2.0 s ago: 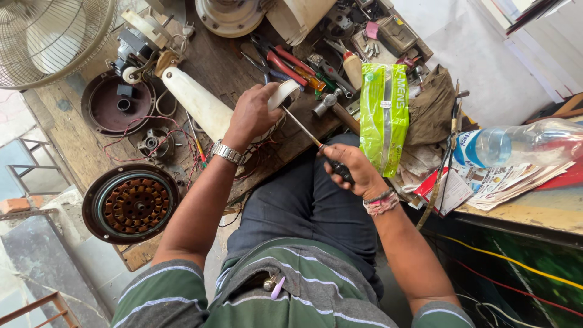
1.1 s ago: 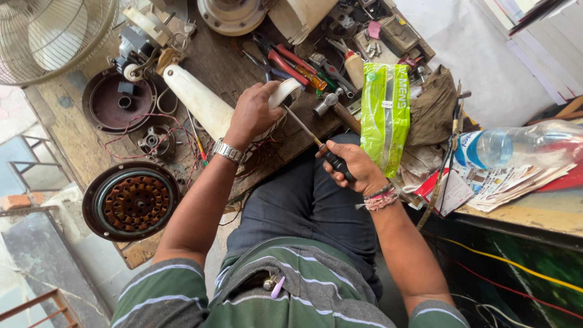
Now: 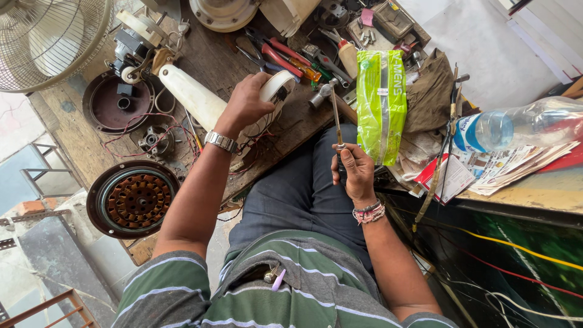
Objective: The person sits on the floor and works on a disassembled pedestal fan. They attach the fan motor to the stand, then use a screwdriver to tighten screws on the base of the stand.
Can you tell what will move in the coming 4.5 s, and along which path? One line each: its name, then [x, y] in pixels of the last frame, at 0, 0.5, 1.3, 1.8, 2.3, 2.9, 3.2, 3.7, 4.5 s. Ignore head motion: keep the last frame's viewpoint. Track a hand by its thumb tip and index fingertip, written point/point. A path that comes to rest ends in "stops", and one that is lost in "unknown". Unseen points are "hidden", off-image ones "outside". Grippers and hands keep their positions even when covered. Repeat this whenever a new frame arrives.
black-handled screwdriver: [340, 139] [340, 138] [342, 137] [341, 138] [341, 137] [338, 137] [338, 138] [335, 135] [311, 139]
left hand: [272, 106]/[270, 83] [272, 104]/[267, 83] [277, 108]/[264, 64] [277, 112]/[264, 63] [279, 112]/[265, 66] [278, 109]/[267, 81] [275, 108]/[266, 83] [273, 101]/[266, 78] [273, 100]/[271, 77]
right hand: [346, 152]/[334, 148] [346, 152]/[334, 148] [347, 151]/[336, 147] [346, 151]/[334, 147] [346, 151]/[335, 147] [344, 151]/[333, 147] [344, 151]/[333, 148] [336, 152]/[330, 145] [312, 151]/[316, 138]

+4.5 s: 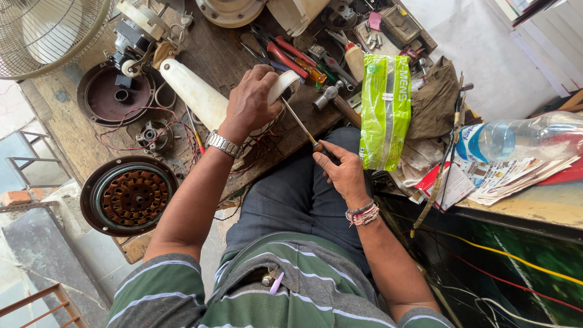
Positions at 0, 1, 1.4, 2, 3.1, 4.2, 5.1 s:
black-handled screwdriver: [314, 143] [319, 139] [320, 137] [320, 137] [321, 137] [321, 136] [322, 132]
right hand: [315, 156]/[319, 142] [330, 144]/[320, 143] [332, 142]/[322, 145] [334, 141]/[323, 145] [322, 148]/[327, 133] [325, 149]/[325, 128] [319, 140]/[330, 119]

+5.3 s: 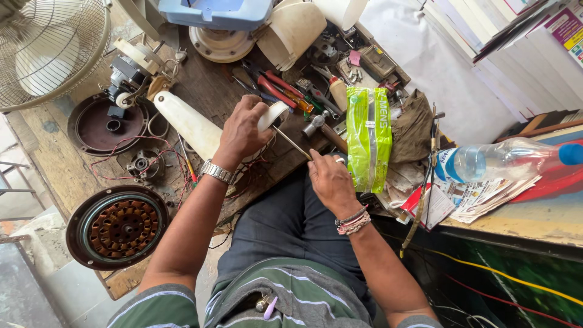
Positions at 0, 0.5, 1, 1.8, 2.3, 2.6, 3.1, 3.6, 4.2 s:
black-handled screwdriver: [310, 158] [307, 157] [310, 156] [311, 156] [305, 151] [351, 130] [344, 175] [314, 166] [311, 164]
right hand: [307, 166]/[313, 147] [300, 158]/[305, 151] [297, 151]/[305, 146] [289, 142]/[295, 144] [282, 138]/[292, 137] [323, 120]/[329, 119] [331, 173]/[339, 165] [315, 179]/[322, 166] [310, 175]/[318, 158]

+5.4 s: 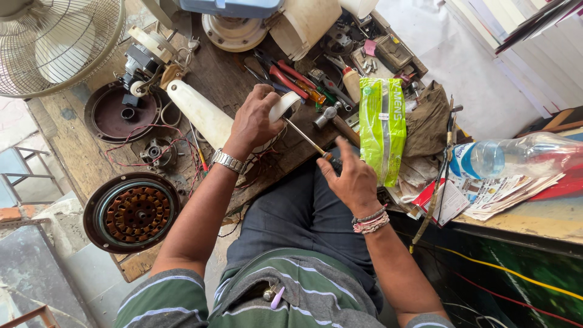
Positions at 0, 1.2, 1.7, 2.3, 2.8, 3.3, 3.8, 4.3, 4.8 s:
black-handled screwdriver: [324, 154] [376, 120] [365, 133] stops
right hand: [322, 160]/[338, 142] [374, 119]/[373, 112] [287, 113]/[291, 115] [285, 115]/[289, 115] [284, 115]/[285, 116] [285, 114]/[283, 117] [286, 113]/[285, 115] [285, 115]/[284, 120] [286, 115]/[284, 121]

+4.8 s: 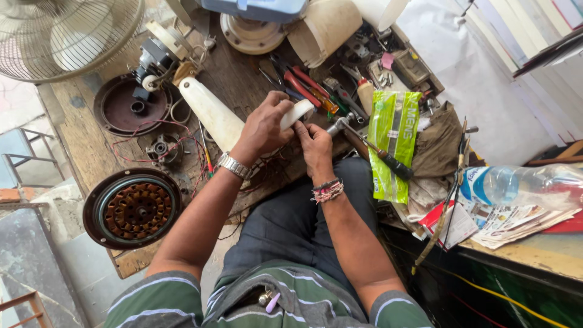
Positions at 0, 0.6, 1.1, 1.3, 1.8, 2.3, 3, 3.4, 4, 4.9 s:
right hand: [297, 124]/[294, 130] [297, 123]/[295, 127] [296, 125]/[296, 126] [299, 128]/[302, 125] [317, 128]/[323, 123] [320, 143]/[317, 139] [402, 71]/[404, 67] [388, 76]/[383, 77] [391, 68]/[390, 68] [386, 79]/[387, 79]

